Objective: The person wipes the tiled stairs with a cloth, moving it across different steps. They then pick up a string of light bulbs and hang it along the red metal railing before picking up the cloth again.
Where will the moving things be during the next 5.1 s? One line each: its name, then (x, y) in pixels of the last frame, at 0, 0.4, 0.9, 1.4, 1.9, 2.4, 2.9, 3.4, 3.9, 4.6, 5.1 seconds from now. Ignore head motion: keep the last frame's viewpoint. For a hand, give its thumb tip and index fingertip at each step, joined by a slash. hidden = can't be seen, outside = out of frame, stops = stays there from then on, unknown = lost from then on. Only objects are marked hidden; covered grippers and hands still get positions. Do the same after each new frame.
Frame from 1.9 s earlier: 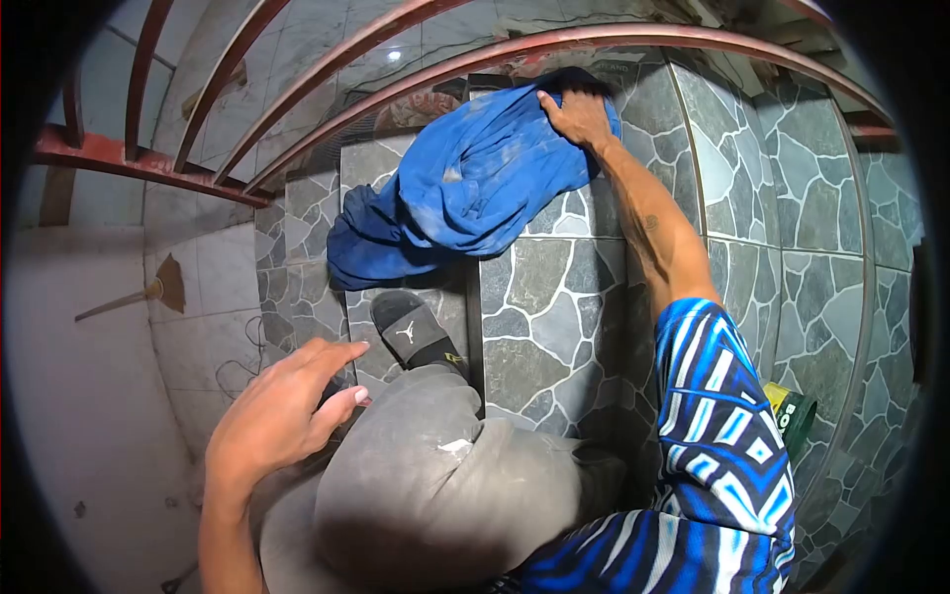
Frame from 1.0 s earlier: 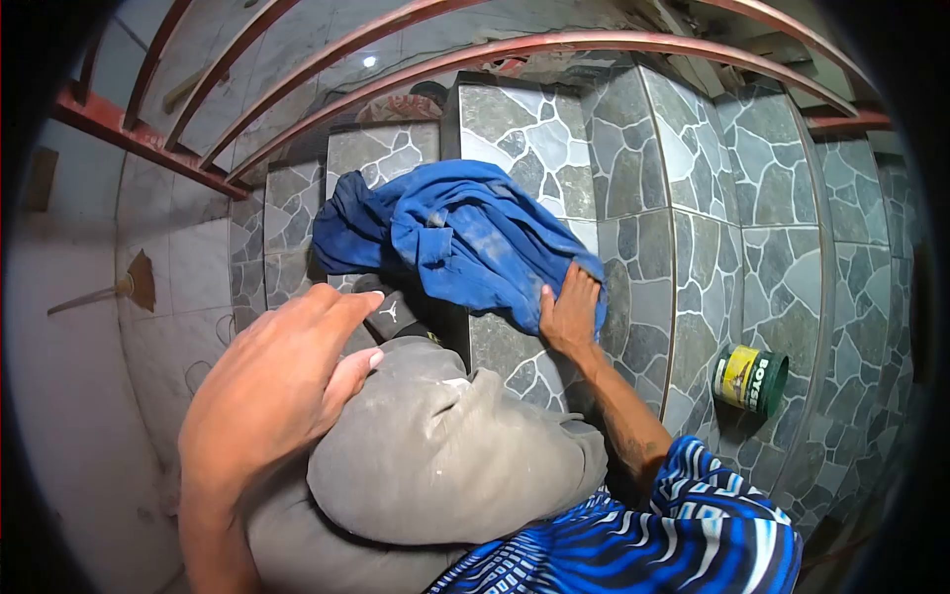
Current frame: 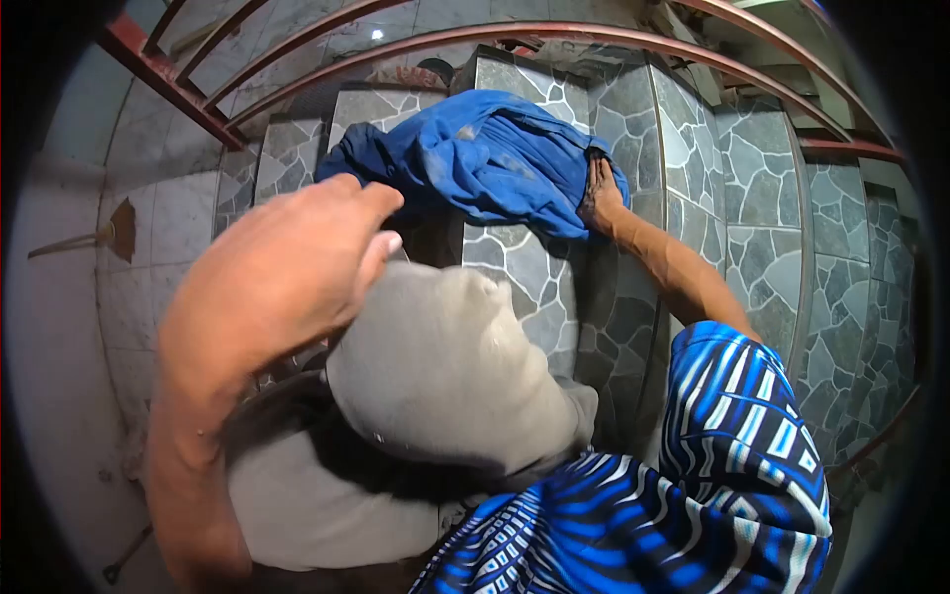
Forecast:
blue cloth: (475, 160) (485, 217) (478, 209) (468, 224) (459, 223) (441, 227) (439, 189) (457, 249) (449, 232) (437, 234) (441, 238)
left hand: (381, 240)/(383, 201) (321, 291)/(323, 260) (330, 305)/(333, 251) (321, 298)/(329, 239) (300, 311)/(311, 245) (292, 291)/(309, 222) (305, 289)/(321, 223) (351, 297)/(369, 233) (269, 318)/(277, 245) (321, 300)/(332, 232) (291, 292)/(304, 225)
right hand: (583, 203)/(586, 176) (595, 262)/(597, 225) (568, 199)/(586, 170) (540, 223)/(572, 201) (524, 232)/(559, 210) (453, 205)/(489, 169) (457, 115)/(479, 78) (503, 256)/(535, 227) (502, 198)/(529, 188) (463, 254)/(473, 212) (466, 237)/(474, 196)

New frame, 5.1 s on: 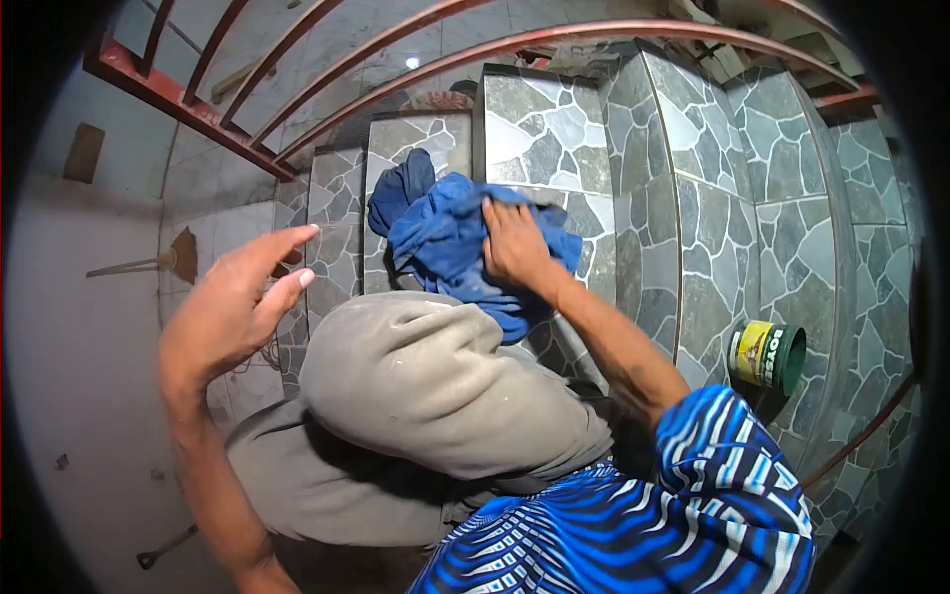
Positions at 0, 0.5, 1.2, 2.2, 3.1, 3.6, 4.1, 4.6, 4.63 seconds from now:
blue cloth: (463, 245) (457, 236) (465, 173) (457, 233) (437, 224) (455, 233) stops
left hand: (302, 280)/(313, 232) (320, 292)/(331, 242) (310, 271)/(319, 223) (249, 329)/(243, 299) (301, 28)/(297, 11) (323, 25)/(335, 13) (328, 23)/(339, 11) (335, 17)/(342, 7) (336, 16)/(342, 7)
right hand: (486, 242)/(490, 204) (479, 224)/(490, 184) (477, 93)/(491, 77) (482, 275)/(492, 240) (483, 272)/(490, 229) (487, 280)/(496, 246) (484, 253)/(519, 233) stops

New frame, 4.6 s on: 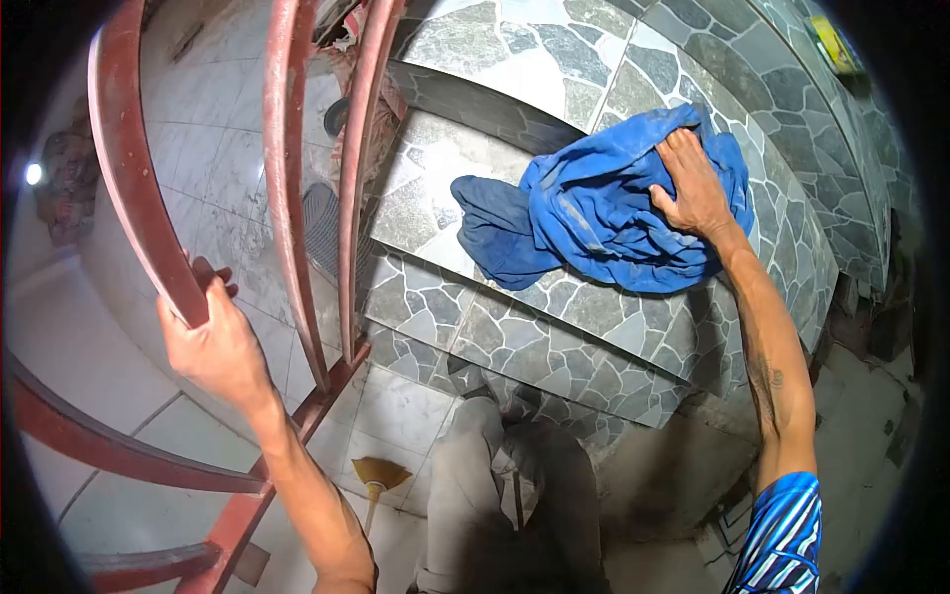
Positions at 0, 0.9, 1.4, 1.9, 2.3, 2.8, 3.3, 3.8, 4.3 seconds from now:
blue cloth: (609, 205) (655, 364) (677, 502) (648, 510) (625, 520) (609, 550) (626, 566) (629, 558) (621, 531)
left hand: (204, 271)/(187, 256) (327, 475)/(235, 442) unknown
right hand: (655, 186)/(659, 139) (705, 471)/(702, 456) (724, 527)/(724, 509) (694, 553)/(689, 538) (666, 569)/(663, 555) (601, 586)/(642, 581) (623, 575)/(669, 560) (632, 567)/(676, 549) (621, 568)/(653, 555)

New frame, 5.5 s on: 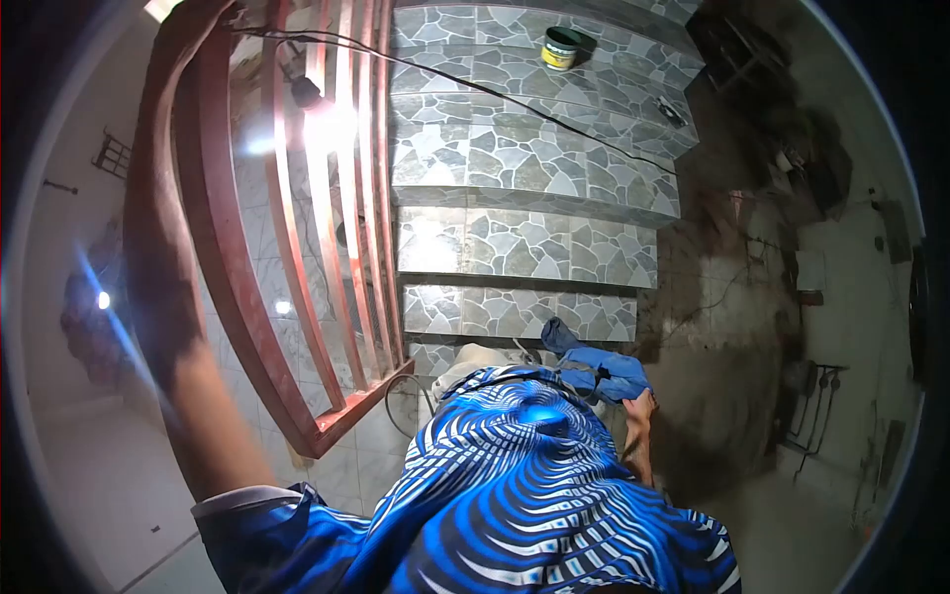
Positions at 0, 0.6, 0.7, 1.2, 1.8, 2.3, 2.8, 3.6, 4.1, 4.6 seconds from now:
blue cloth: hidden hidden hidden (610, 356) (672, 315) (689, 362) (623, 254) (650, 256) (639, 244) (679, 257)
left hand: outside outside outside (350, 80)/(311, 61) (535, 280)/(528, 293) (542, 224)/(551, 233) (587, 230)/(582, 224) (630, 228)/(622, 220) (586, 226)/(589, 210) (663, 287)/(669, 277)

